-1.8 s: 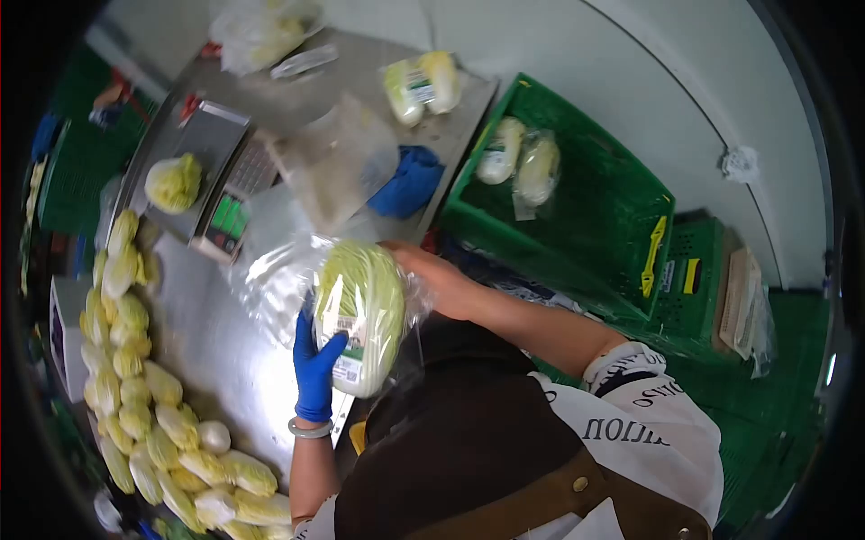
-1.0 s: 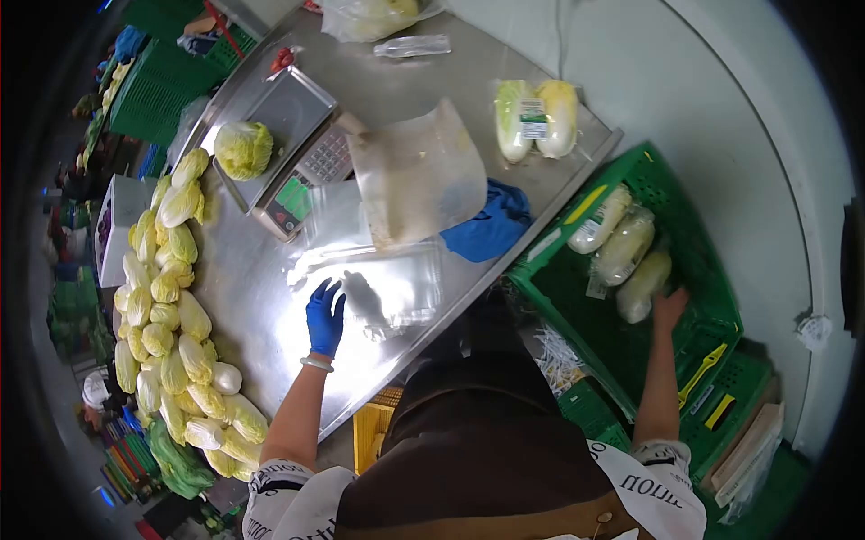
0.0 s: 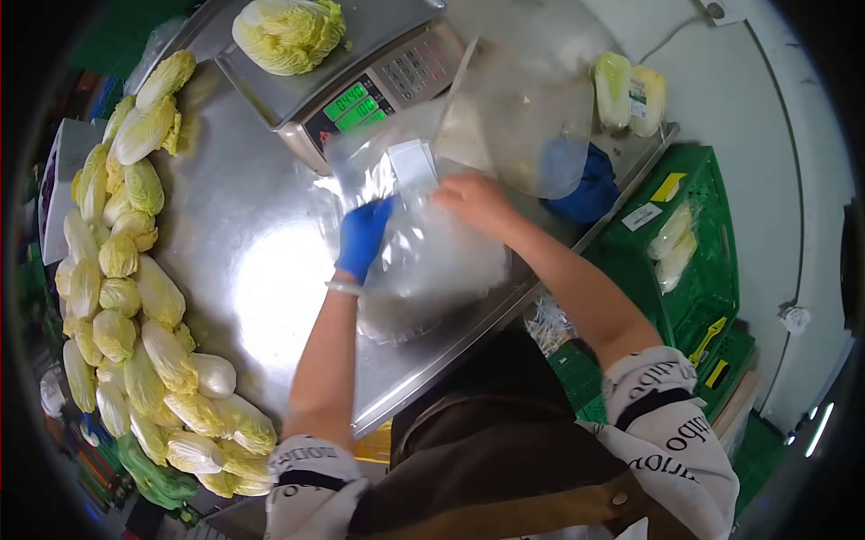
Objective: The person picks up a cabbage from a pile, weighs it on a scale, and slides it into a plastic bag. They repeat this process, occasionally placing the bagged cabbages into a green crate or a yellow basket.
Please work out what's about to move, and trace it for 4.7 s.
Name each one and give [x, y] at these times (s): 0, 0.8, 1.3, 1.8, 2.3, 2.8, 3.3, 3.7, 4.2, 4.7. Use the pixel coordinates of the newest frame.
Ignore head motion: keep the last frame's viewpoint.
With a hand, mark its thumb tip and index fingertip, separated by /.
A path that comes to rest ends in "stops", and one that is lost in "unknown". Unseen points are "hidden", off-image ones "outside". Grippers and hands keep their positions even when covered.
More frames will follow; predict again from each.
plump napa cabbage: [288, 32] [288, 32] [288, 32] [281, 30] [397, 261] [405, 262] [586, 279] [541, 322] [542, 316] [496, 319]
translucent plastic wrapping sheet: [520, 119] [519, 109] [443, 180] [398, 266] [411, 269] [403, 261] [571, 267] [531, 317] [530, 309] [480, 291]
stack of clear plastic bags: [412, 223] [409, 224] [402, 203] stops
clear plastic bag with label: hidden hidden hidden hidden hidden hidden [420, 213] [440, 207] [448, 211] [501, 228]
left hand: [392, 200]/[392, 198] [422, 263]/[412, 233] [388, 288]/[372, 243] [338, 319]/[333, 298] [354, 326]/[346, 294] [384, 299]/[373, 277] [454, 276]/[454, 267] [458, 265]/[460, 258] [474, 266]/[479, 255] [481, 297]/[477, 261]
right hand: [434, 206]/[439, 193] [425, 120]/[460, 136] [451, 310]/[459, 301] [265, 38]/outside [412, 293]/[399, 227] [399, 255]/[407, 227] [614, 275]/[585, 252] [558, 314]/[540, 307] [552, 308]/[534, 301] [516, 300]/[508, 264]

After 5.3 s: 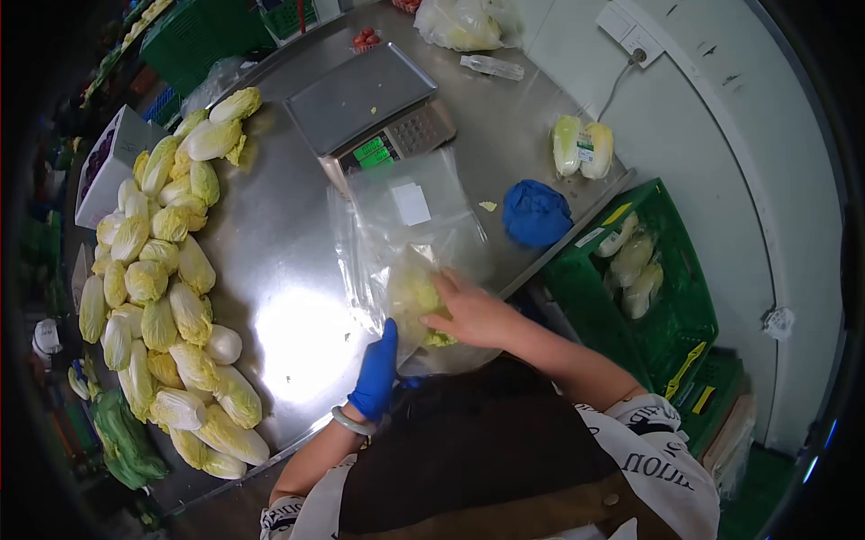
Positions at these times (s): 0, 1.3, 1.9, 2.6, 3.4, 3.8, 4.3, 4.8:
plump napa cabbage: [420, 300] [415, 310] [437, 360] [431, 371] [430, 374] [421, 359] [437, 339] [684, 302]
translucent plastic wrapping sheet: [435, 313] [556, 201] stops
clear plastic bag with label: [426, 294] [418, 311] [447, 374] [443, 388] [431, 376] [423, 360] [437, 339] [682, 299]
left hand: [389, 323]/[419, 351] [374, 337]/[392, 348] [436, 422]/[440, 413] [428, 422]/[422, 404] [392, 404]/[403, 406] [402, 384]/[402, 378] [390, 337]/[394, 317] [637, 333]/[634, 284]
right hand: [425, 321]/[440, 275] [456, 280]/[442, 269] [449, 428]/[448, 423] [485, 441]/[483, 434] [475, 343]/[476, 361] [468, 332]/[474, 329] [451, 344]/[448, 313] [658, 319]/[658, 302]

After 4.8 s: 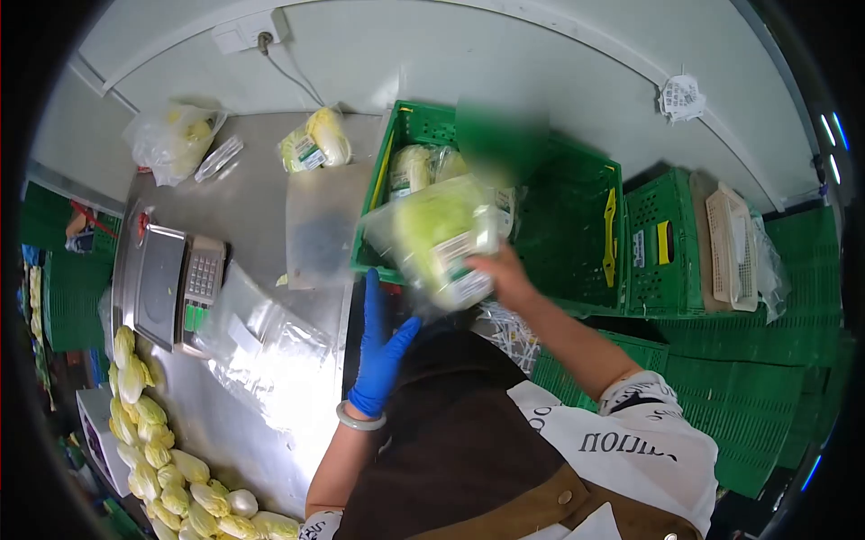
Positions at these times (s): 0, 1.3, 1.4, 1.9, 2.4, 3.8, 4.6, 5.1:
plump napa cabbage: [443, 243] hidden hidden hidden hidden [530, 209] stops
long napa cabbage: [210, 498] [194, 506] [198, 503] [181, 474] [167, 389] [213, 351] [265, 374] [325, 337]
translucent plastic wrapping sheet: [327, 225] [253, 300] [249, 320] [180, 436] [180, 436] [211, 377] [263, 375] [329, 336]
clear plastic bag with label: [437, 243] hidden hidden hidden hidden [530, 209] stops
left hand: [415, 324]/[372, 278] [217, 500]/[192, 503] [220, 499]/[193, 496] [197, 486]/[193, 483] [175, 450]/[168, 438] [176, 369]/[175, 376] [258, 395]/[261, 387] [295, 377]/[290, 371]
right hand: [466, 263]/[468, 234] [259, 345]/[257, 338] [279, 389]/[278, 385] [196, 463]/[198, 444] [170, 396]/[163, 365] [223, 354]/[223, 339] [259, 378]/[264, 347] [321, 322]/[327, 332]

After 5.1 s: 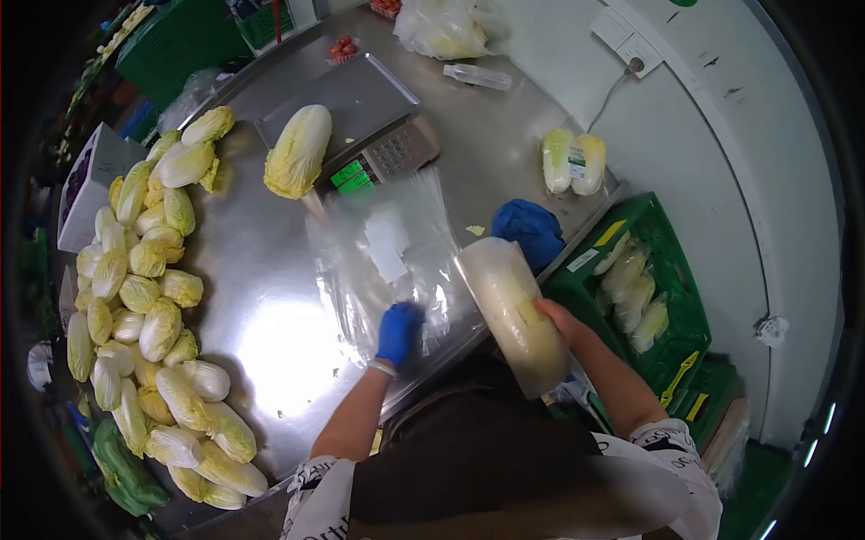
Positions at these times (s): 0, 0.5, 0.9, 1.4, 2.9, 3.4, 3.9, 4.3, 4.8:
long napa cabbage: [518, 317] [491, 342] [463, 303] [401, 345] [412, 363] [408, 372] stops
translucent plastic wrapping sheet: [514, 317] [489, 343] [460, 305] [418, 356] [468, 195] stops
clear plastic bag with label: [395, 263] [406, 250] [442, 268] [400, 350] [425, 379] [426, 388] [414, 379] stops
left hand: [422, 320]/[422, 311] [420, 292]/[422, 288] [441, 298]/[406, 266] [372, 373]/[395, 375] [436, 456]/[437, 448] [422, 461]/[425, 447] [422, 460]/[421, 448] [386, 400]/[392, 409] [383, 391]/[368, 372]
right hand: [531, 305]/[514, 312] [502, 322]/[485, 328] [487, 289]/[465, 296] [417, 409]/[408, 370] [455, 461]/[451, 457] [568, 411]/[565, 406] [485, 409]/[476, 401] [444, 364]/[453, 378] [426, 407]/[411, 384]

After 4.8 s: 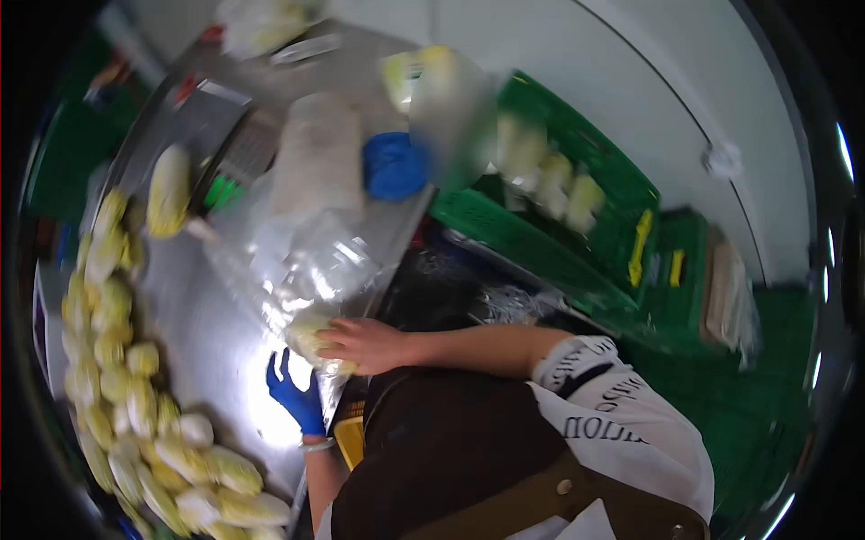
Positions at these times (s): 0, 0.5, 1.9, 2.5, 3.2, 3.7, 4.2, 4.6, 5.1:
long napa cabbage: [323, 342] [433, 216] [606, 225] stops
pale yellow napa cabbage: [169, 190] [169, 190] [169, 190] [169, 190] [173, 196] [309, 294] [290, 288] [410, 259] [392, 292]
translucent plastic wrapping sheet: [320, 158] [320, 158] [320, 158] [260, 255] [292, 277] [305, 286] [301, 285] [424, 256] [404, 293]
clear plastic bag with label: [323, 342] [431, 212] [606, 225] stops
left hand: [309, 369]/[285, 355] [429, 263]/[414, 241] [294, 267]/[304, 266] [286, 327]/[280, 301] [255, 328]/[235, 318] [265, 335]/[251, 325] [298, 303]/[266, 305] [327, 304]/[323, 297] [317, 295]/[315, 291]
right hand: [349, 370]/[322, 352] [466, 268]/[475, 200] [536, 193]/[530, 187] [312, 217]/[302, 217] [155, 190]/[173, 177] [301, 291]/[287, 253] [285, 285]/[296, 261] [410, 242]/[403, 248] [380, 272]/[380, 279]

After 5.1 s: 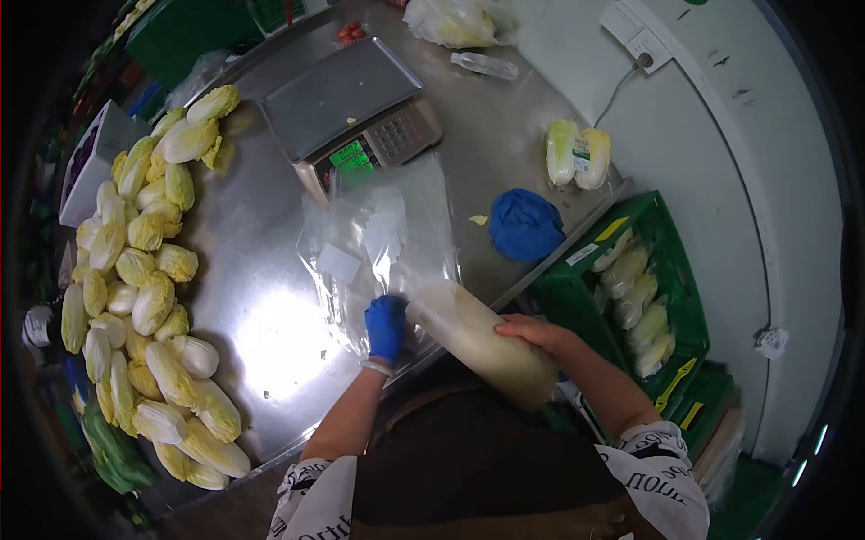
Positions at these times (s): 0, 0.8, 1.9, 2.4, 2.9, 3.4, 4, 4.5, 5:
pale yellow napa cabbage: [487, 346] [442, 307] [370, 359] [366, 366] [400, 373] [394, 364] [400, 376] [398, 369] [424, 367]
translucent plastic wrapping sheet: [482, 344] [434, 301] [545, 136] [480, 159] stops
clear plastic bag with label: [362, 274] [427, 275] [368, 366] [367, 380] [416, 394] [410, 386] [402, 384] [402, 372] [432, 373]
left hand: [404, 309]/[404, 303] [447, 325]/[444, 293] [335, 378]/[354, 381] [322, 410]/[350, 415] [413, 444]/[422, 434] [397, 440]/[405, 433] [376, 435]/[387, 431] [386, 404]/[389, 395] [389, 382]/[382, 346]
right hand: [493, 328]/[479, 328] [456, 291]/[439, 295] [565, 398]/[577, 386] [433, 358]/[430, 352] [443, 448]/[436, 446] [555, 412]/[551, 406] [463, 368]/[464, 376] [454, 371]/[460, 355] [436, 368]/[435, 328]

